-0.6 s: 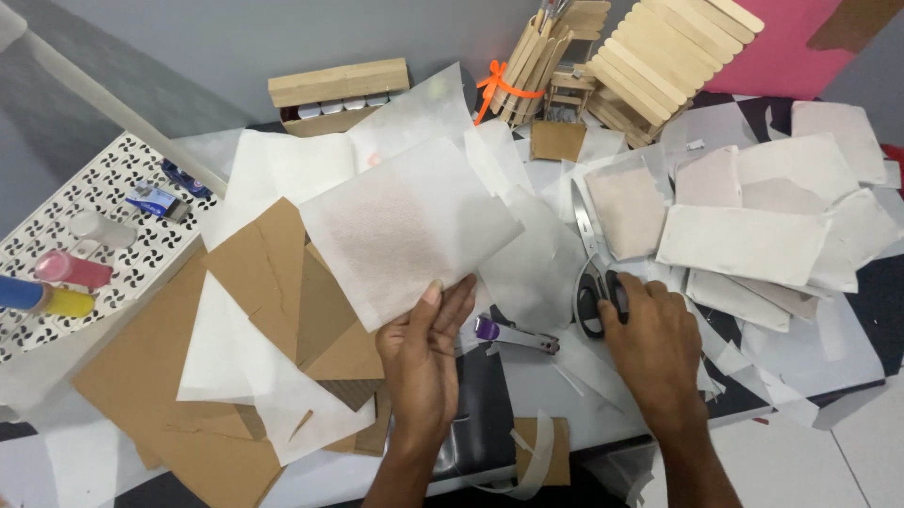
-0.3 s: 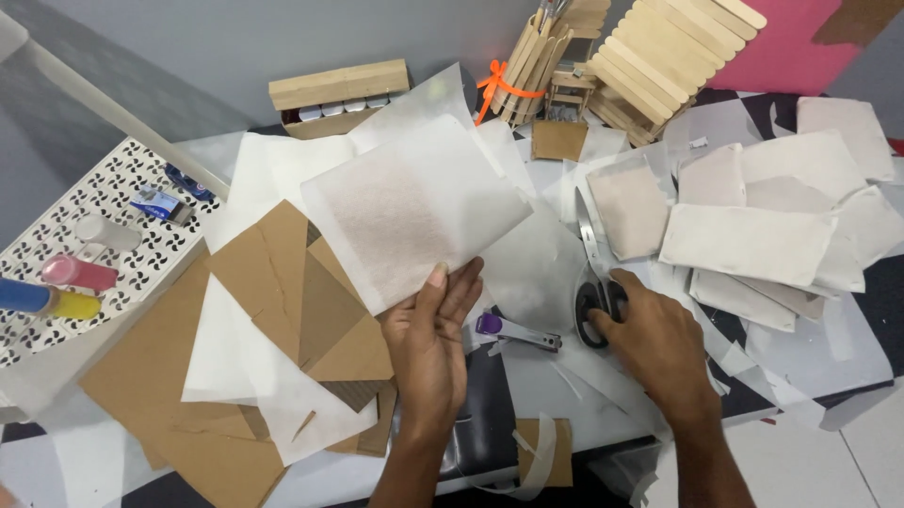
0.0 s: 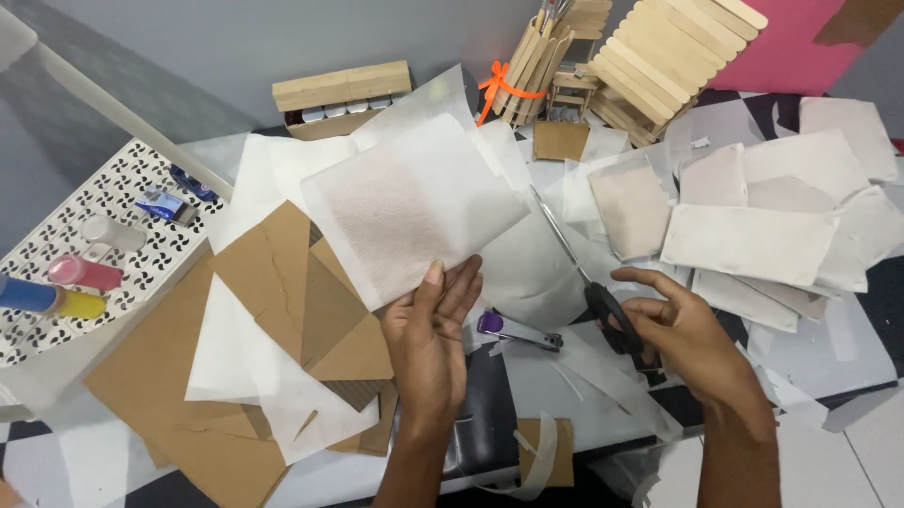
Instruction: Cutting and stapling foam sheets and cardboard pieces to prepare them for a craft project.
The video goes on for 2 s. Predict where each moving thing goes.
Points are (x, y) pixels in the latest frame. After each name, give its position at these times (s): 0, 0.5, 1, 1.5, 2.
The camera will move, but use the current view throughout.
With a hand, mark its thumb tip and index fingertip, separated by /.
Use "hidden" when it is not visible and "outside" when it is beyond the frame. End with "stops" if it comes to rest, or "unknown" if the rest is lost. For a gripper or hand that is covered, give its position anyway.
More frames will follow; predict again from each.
white foam sheet folded around cardboard: (410, 210) (395, 207) (391, 209) (381, 216) (414, 213)
black-handled scissors: (590, 286) (550, 315) (520, 325) (523, 333) (520, 338)
left hand: (432, 274)/(457, 275) (419, 270)/(440, 268) (414, 275)/(429, 278) (403, 276)/(419, 276) (431, 278)/(444, 269)
right hand: (623, 319)/(612, 275) (538, 389)/(530, 313) (553, 412)/(501, 327) (537, 440)/(505, 335) (531, 417)/(502, 340)

